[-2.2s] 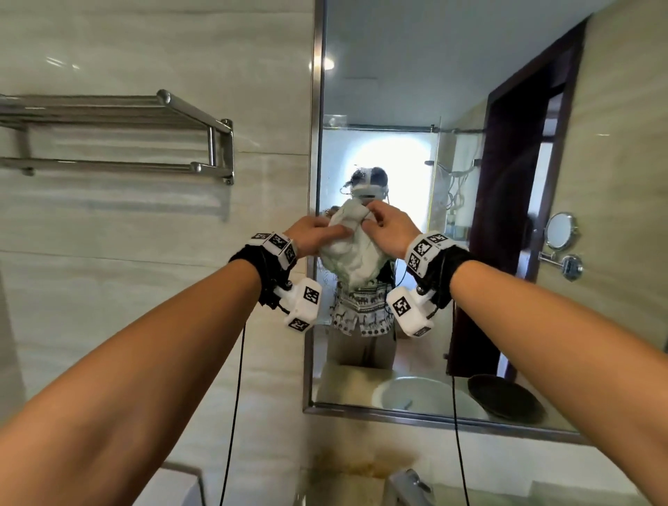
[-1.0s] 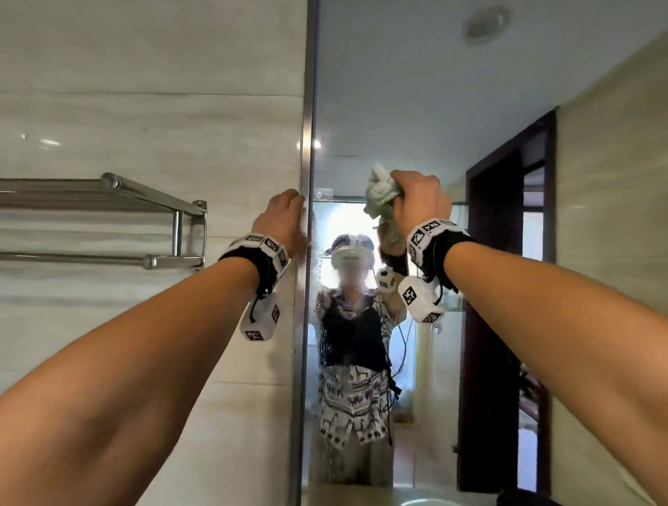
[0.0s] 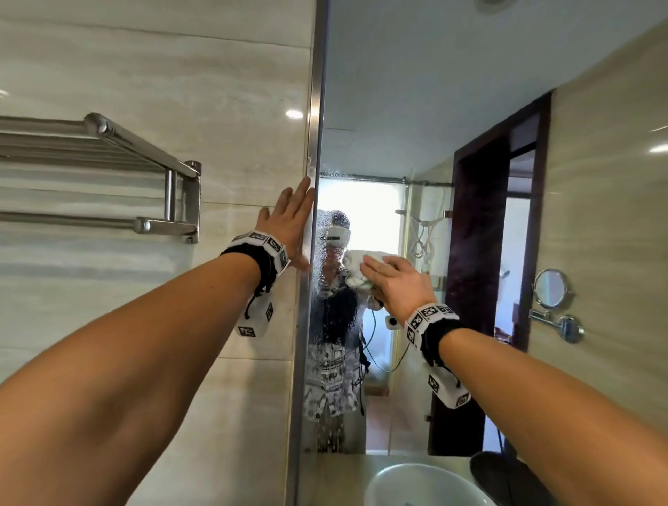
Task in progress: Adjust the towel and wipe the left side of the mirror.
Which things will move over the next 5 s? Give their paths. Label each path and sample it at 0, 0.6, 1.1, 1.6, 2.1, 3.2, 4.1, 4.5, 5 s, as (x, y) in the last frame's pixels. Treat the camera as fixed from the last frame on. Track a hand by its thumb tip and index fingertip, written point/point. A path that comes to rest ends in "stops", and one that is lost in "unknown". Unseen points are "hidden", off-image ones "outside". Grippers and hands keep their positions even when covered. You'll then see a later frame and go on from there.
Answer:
pale green towel: (365, 269) (368, 140) (326, 149) (325, 226) (372, 215) (353, 321) (324, 261) (322, 299) (328, 339)
left hand: (309, 274)/(311, 191) (309, 274)/(315, 188) (311, 271)/(303, 184) (307, 272)/(298, 201) (306, 314)/(306, 226) (306, 339)/(304, 257) (305, 346)/(299, 266) (301, 351)/(298, 276) (300, 373)/(299, 294)
right hand: (377, 290)/(362, 265) (375, 155)/(374, 127) (339, 175)/(326, 139) (340, 260)/(322, 225) (383, 231)/(376, 200) (367, 331)/(352, 315) (328, 292)/(319, 258) (336, 325)/(318, 296) (338, 358)/(316, 340)

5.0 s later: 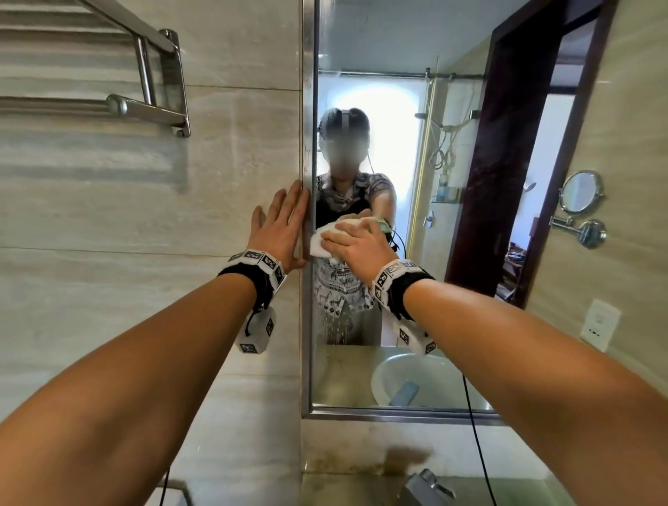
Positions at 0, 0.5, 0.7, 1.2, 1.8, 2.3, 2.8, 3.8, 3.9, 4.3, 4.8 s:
pale green towel: (334, 237) (384, 167) (372, 201) (357, 254) (345, 197) (322, 258) (326, 306) (347, 317) (344, 329) (341, 313) (321, 340)
left hand: (307, 269)/(302, 191) (310, 282)/(302, 196) (312, 283)/(303, 197) (310, 283)/(302, 204) (309, 307)/(301, 232) (307, 304)/(300, 234) (309, 306)/(300, 237) (308, 336)/(302, 272) (307, 338)/(299, 276) (306, 361)/(302, 299) (310, 358)/(303, 302)
right hand: (344, 256)/(322, 239) (389, 193)/(387, 160) (380, 223)/(374, 192) (366, 280)/(353, 249) (356, 215)/(349, 186) (329, 283)/(321, 254) (346, 327)/(321, 303) (354, 331)/(342, 312) (352, 338)/(340, 323) (351, 330)/(341, 304) (324, 359)/(321, 332)

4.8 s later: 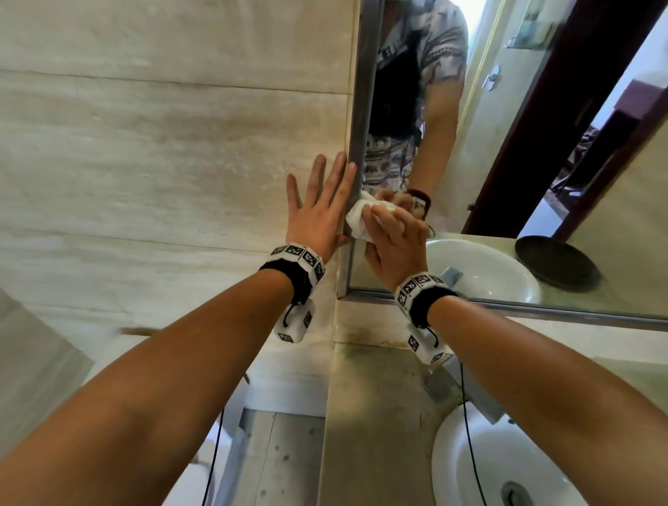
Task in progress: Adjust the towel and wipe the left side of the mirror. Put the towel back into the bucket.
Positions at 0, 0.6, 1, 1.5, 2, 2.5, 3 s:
pale green towel: (367, 218) (362, 262) (360, 278) (360, 293) (385, 315) (504, 385) outside
left hand: (352, 240)/(347, 167) (344, 271)/(339, 204) (342, 271)/(339, 206) (339, 273)/(340, 208) (364, 300)/(353, 279) (526, 344)/(500, 360) outside
right hand: (370, 241)/(368, 209) (373, 278)/(360, 252) (374, 293)/(358, 270) (373, 303)/(356, 292) (399, 310)/(378, 295) (510, 367)/(499, 345) outside

